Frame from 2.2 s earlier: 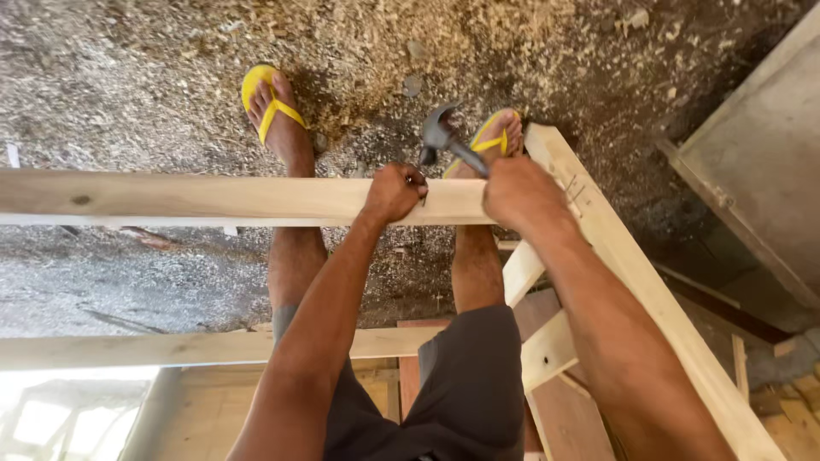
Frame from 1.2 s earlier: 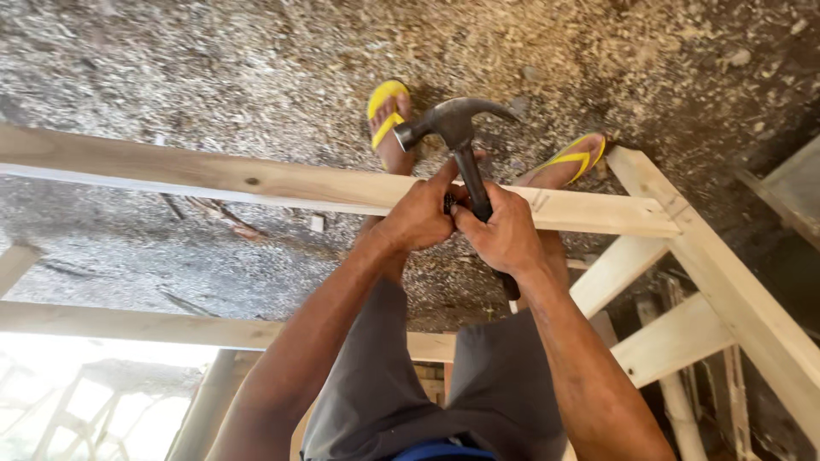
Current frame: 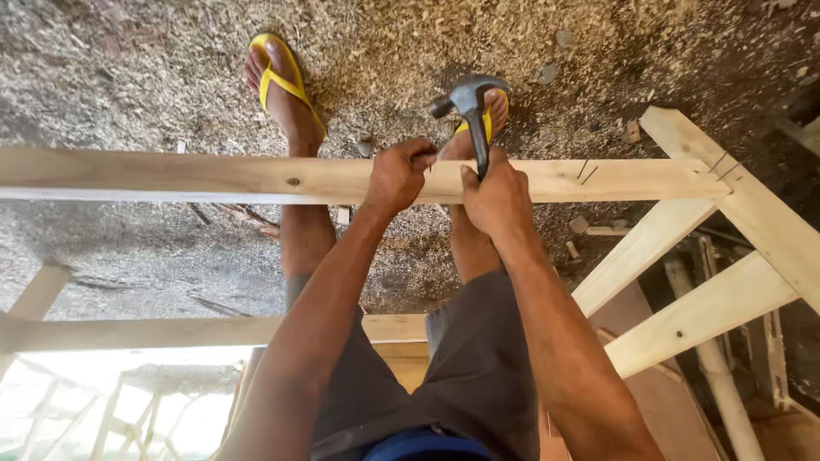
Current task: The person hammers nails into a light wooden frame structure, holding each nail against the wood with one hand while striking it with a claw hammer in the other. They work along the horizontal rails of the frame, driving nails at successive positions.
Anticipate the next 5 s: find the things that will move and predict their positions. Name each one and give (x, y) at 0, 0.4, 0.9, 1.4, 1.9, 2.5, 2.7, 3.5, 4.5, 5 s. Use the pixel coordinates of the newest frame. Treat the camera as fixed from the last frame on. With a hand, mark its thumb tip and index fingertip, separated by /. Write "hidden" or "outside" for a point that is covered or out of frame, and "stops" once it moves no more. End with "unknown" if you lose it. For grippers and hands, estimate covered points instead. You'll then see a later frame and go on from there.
claw hammer: (477, 128) (485, 156) (473, 150) (472, 150) (452, 179) (486, 129) (500, 127) (470, 140) (448, 118) (463, 133)
bunch of nails: (419, 156) (415, 172) (416, 176) (415, 177) (412, 172) (413, 175) (411, 172) (406, 171) (412, 167) (404, 162)
steel nail: (429, 161) (421, 183) stops
steel nail: hidden hidden hidden hidden hidden hidden hidden hidden (430, 158) (416, 169)
left hand: (433, 156)/(435, 148) (421, 175)/(423, 174) (425, 178)/(427, 176) (424, 179)/(426, 176) (425, 181)/(426, 179) (423, 179)/(422, 178) (423, 179)/(423, 177) (422, 181)/(426, 151) (430, 169)/(433, 160) (417, 167)/(417, 164)
right hand: (466, 168)/(486, 161) (481, 202)/(503, 194) (483, 202)/(498, 188) (486, 197)/(496, 183) (476, 197)/(485, 188) (501, 199)/(515, 181) (493, 190)/(516, 163) (458, 188)/(474, 181) (438, 153)/(449, 149) (476, 172)/(489, 142)

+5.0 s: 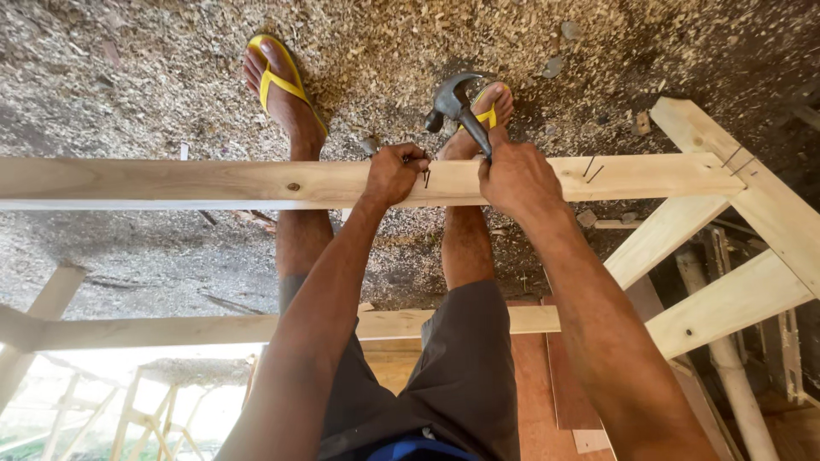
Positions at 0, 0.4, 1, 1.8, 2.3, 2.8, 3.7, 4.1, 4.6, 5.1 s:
claw hammer: (471, 125) (497, 80) (469, 110) (516, 43) (415, 123) (270, 134) (254, 124) (296, 143) stops
bunch of nails: (411, 158) (413, 158) (418, 162) (420, 161) (395, 161) (274, 184) (263, 174) (279, 171) stops
steel nail: hidden hidden hidden hidden hidden hidden (248, 174) (280, 177) stops
left hand: (425, 162)/(425, 159) (427, 161)/(426, 159) (430, 165)/(427, 165) (431, 167)/(428, 165) (409, 171)/(403, 120) (294, 190)/(288, 123) (280, 180)/(287, 164) (285, 176)/(291, 171) stops
right hand: (485, 165)/(499, 134) (508, 133)/(523, 116) (489, 139)/(494, 111) (505, 108)/(534, 73) (408, 165)/(418, 142) (270, 186)/(280, 182) (257, 163)/(281, 160) (293, 185)/(317, 161) (306, 187)/(328, 175) (320, 202)/(334, 187)

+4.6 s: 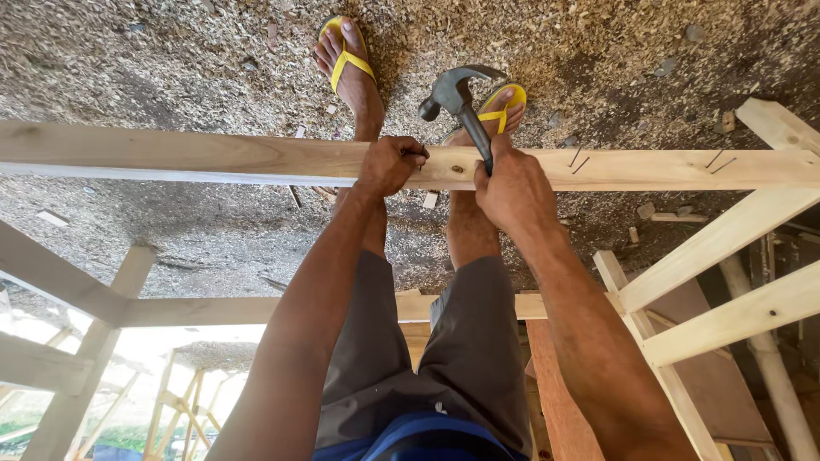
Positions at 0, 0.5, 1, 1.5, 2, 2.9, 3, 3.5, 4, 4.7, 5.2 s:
claw hammer: (471, 124) (468, 128) (495, 105) (532, 86) (461, 121) (438, 117) (441, 113) (462, 91) (465, 119) (466, 102) (500, 42)
bunch of nails: (413, 151) (414, 154) (413, 155) (414, 158) (407, 150) (414, 174) (416, 166) (425, 142) (411, 148) stops
steel nail: hidden hidden hidden hidden hidden hidden hidden (438, 139) (421, 155) stops
left hand: (422, 159)/(424, 152) (423, 161)/(424, 153) (420, 163)/(422, 157) (424, 165)/(424, 161) (417, 156)/(418, 134) (432, 191)/(440, 109) (433, 184)/(443, 121) (438, 146)/(444, 136) (420, 152)/(420, 148) stops
right hand: (480, 165)/(498, 155) (488, 180)/(502, 166) (503, 174)/(523, 150) (515, 162)/(549, 128) (456, 164)/(470, 149) (423, 159)/(424, 160) (427, 154)/(428, 155) (453, 120)/(463, 127) (469, 158)/(483, 139) (495, 147)/(496, 127) (512, 106)/(527, 74)

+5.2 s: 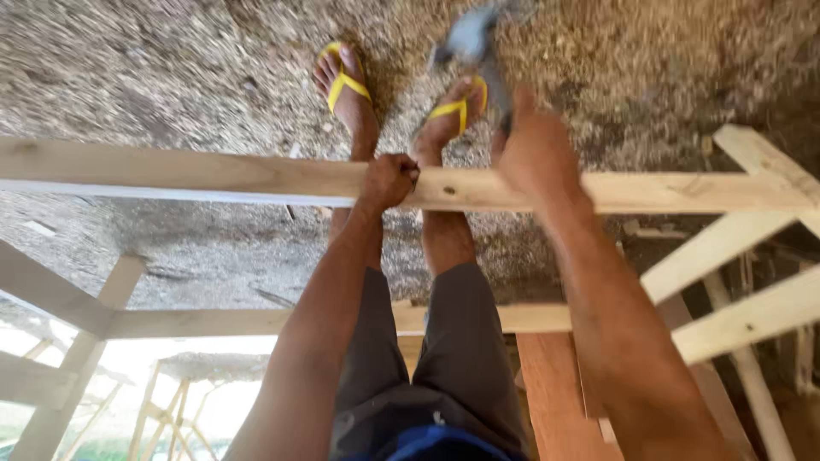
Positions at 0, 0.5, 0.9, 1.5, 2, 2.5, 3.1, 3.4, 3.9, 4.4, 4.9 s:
claw hammer: (492, 77) (518, 64) (466, 118) (352, 138) (237, 120) (306, 135) (285, 136) (289, 128) (279, 147) (282, 139) (279, 115)
bunch of nails: (407, 169) (410, 166) (409, 166) (350, 184) (200, 178) (264, 159) stops
steel nail: hidden hidden hidden hidden (229, 173) (274, 167) stops
left hand: (417, 172)/(414, 167) (421, 169)/(418, 165) (416, 167)/(416, 159) (366, 198)/(361, 118) (221, 180)/(229, 167) (275, 163)/(279, 156) stops
right hand: (503, 137)/(517, 107) (506, 124)/(529, 91) (473, 169)/(484, 147) (358, 181)/(360, 171) (236, 164)/(248, 162) (304, 180)/(322, 183) (290, 180)/(311, 178) (294, 178)/(313, 171) (297, 199)/(309, 186) (302, 203)/(320, 173) (299, 183)/(312, 167)

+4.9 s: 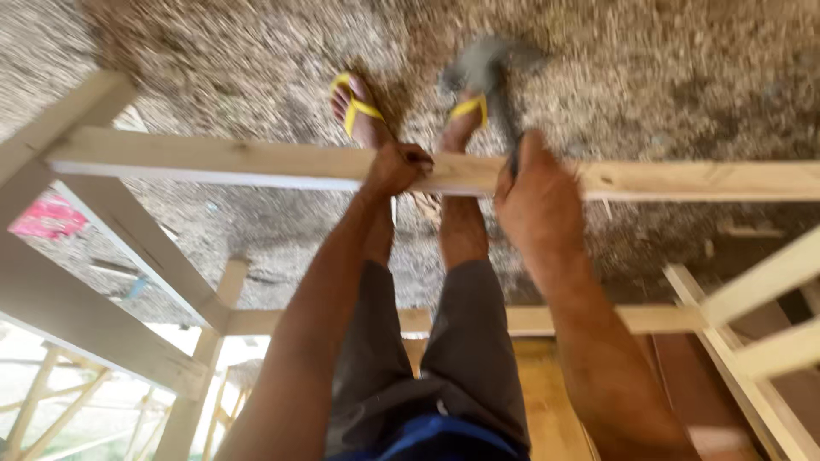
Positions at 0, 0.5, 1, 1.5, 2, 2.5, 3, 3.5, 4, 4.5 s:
claw hammer: (500, 109) (500, 125) (475, 142) (440, 146) (494, 109) (476, 130) (475, 132) (507, 82) (536, 48) (552, 30)
bunch of nails: (415, 156) (417, 158) (415, 160) (418, 185) (410, 162) (416, 148) stops
left hand: (430, 165)/(429, 159) (429, 167)/(428, 163) (429, 165)/(428, 146) (434, 193)/(432, 129) (441, 170)/(446, 145) (444, 145)/(450, 137) (426, 152)/(426, 147) stops
right hand: (511, 171)/(525, 156) (506, 180)/(523, 166) (470, 183)/(483, 175) (430, 181)/(431, 178) (462, 147)/(467, 151) (463, 149)/(460, 152) (479, 176)/(495, 161) (513, 140)/(530, 118) (524, 112)/(545, 89) (525, 93)/(553, 60)

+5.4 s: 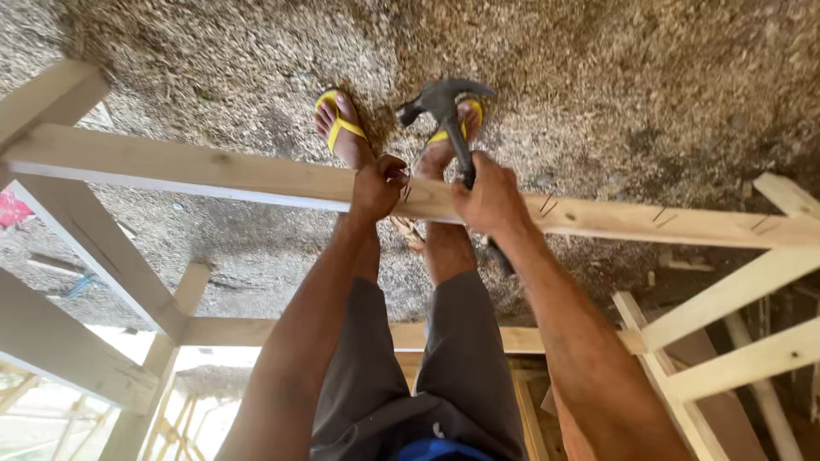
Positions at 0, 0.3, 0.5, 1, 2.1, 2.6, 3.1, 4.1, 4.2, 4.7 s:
claw hammer: (457, 143) (402, 154) (372, 157) (280, 106) (302, 142) (288, 143) (275, 149) (284, 164) (286, 155) (233, 140)
bunch of nails: (392, 177) (380, 198) (360, 197) (199, 171) (260, 162) (258, 163) (259, 166) (261, 160) (261, 161) (219, 183)
steel nail: hidden hidden hidden (248, 155) (271, 175) (268, 173) (268, 175) (273, 170) (271, 171) hidden
left hand: (408, 176)/(406, 160) (400, 201)/(382, 128) (382, 207)/(372, 131) (240, 180)/(247, 153) (272, 169)/(275, 161) (271, 170)/(274, 160) (269, 171)/(272, 163) (273, 168)/(278, 163) (275, 168)/(278, 163) (239, 194)/(229, 111)
right hand: (457, 183)/(465, 171) (397, 193)/(392, 178) (369, 199)/(377, 197) (252, 146)/(264, 153) (296, 185)/(320, 183) (296, 192)/(315, 179) (290, 197)/(312, 176) (299, 209)/(316, 192) (292, 204)/(311, 187) (220, 185)/(224, 174)

